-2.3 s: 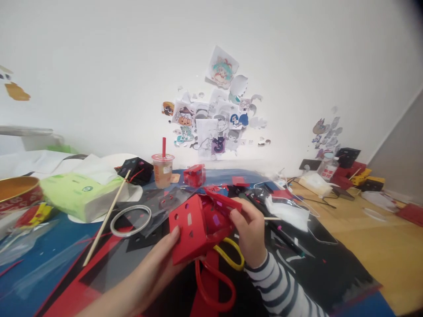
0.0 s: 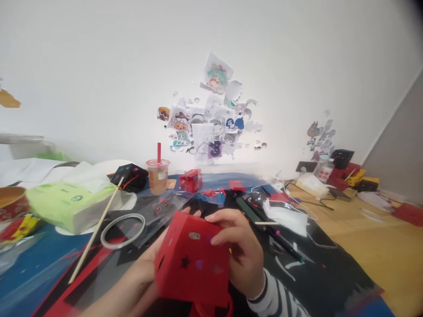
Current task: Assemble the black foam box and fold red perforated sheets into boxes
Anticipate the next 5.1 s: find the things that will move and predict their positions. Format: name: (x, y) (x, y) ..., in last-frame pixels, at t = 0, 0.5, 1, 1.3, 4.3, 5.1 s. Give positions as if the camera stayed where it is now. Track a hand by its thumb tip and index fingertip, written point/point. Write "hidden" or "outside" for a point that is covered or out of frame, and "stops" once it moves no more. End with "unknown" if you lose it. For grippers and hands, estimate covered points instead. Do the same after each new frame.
red perforated box: (194, 261) (193, 262) (196, 254) (199, 254) (198, 255) (197, 240)
left hand: (187, 263)/(185, 212) (189, 262)/(187, 213) (173, 283)/(202, 225) (186, 273)/(204, 228) (182, 290)/(191, 227) (186, 256)/(181, 226)
right hand: (213, 244)/(210, 247) (211, 250)/(205, 252) (222, 230)/(216, 225) (230, 218)/(222, 225) (221, 230)/(216, 225) (215, 211)/(208, 212)

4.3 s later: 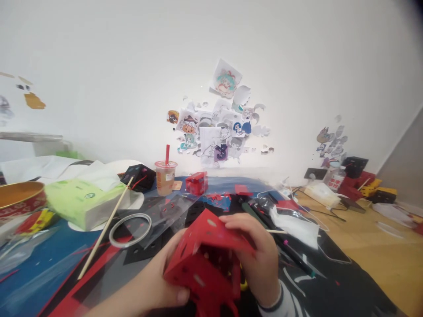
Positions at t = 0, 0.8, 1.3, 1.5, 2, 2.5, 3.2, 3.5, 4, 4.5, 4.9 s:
red perforated box: (206, 260) (204, 244) (205, 240) (202, 242) (209, 246) (205, 246) (196, 240) (192, 243) (188, 234) (187, 245) (189, 245)
left hand: (189, 295)/(198, 230) (193, 261)/(188, 228) (191, 248)/(193, 220) (190, 242)/(189, 217) (192, 256)/(197, 222) (197, 240)/(203, 229) (184, 233)/(184, 218) (179, 249)/(176, 211) (177, 232)/(179, 212) (180, 226)/(182, 220) (182, 228)/(184, 220)
right hand: (230, 235)/(225, 230) (223, 215)/(215, 216) (231, 219)/(223, 220) (227, 224)/(220, 223) (225, 239)/(225, 235) (218, 226)/(216, 222) (192, 261)/(199, 220) (205, 242)/(204, 211) (216, 215)/(195, 225) (203, 230)/(198, 220) (200, 235)/(200, 220)

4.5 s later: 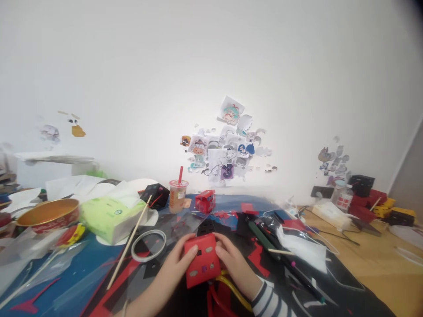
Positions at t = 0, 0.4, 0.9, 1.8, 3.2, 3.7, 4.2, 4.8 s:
red perforated box: (202, 259) (203, 259) (209, 254) (209, 247) (234, 226) stops
black perforated box: (155, 195) (155, 195) (155, 195) (155, 195) (155, 195) (155, 195) (157, 236) (170, 226)
long wooden stick: (129, 243) (129, 243) (129, 243) (129, 243) (129, 243) (129, 217) (126, 212) (147, 228)
left hand: (195, 240)/(196, 235) (197, 242)/(197, 236) (206, 276)/(205, 233) (206, 275)/(194, 226) (174, 231)/(177, 227) (137, 212)/(136, 221) (140, 204)/(140, 213) (154, 214)/(162, 219)
right hand: (215, 244)/(210, 236) (213, 249)/(211, 235) (230, 228)/(208, 252) (230, 255)/(218, 226) (246, 223)/(230, 227) stops

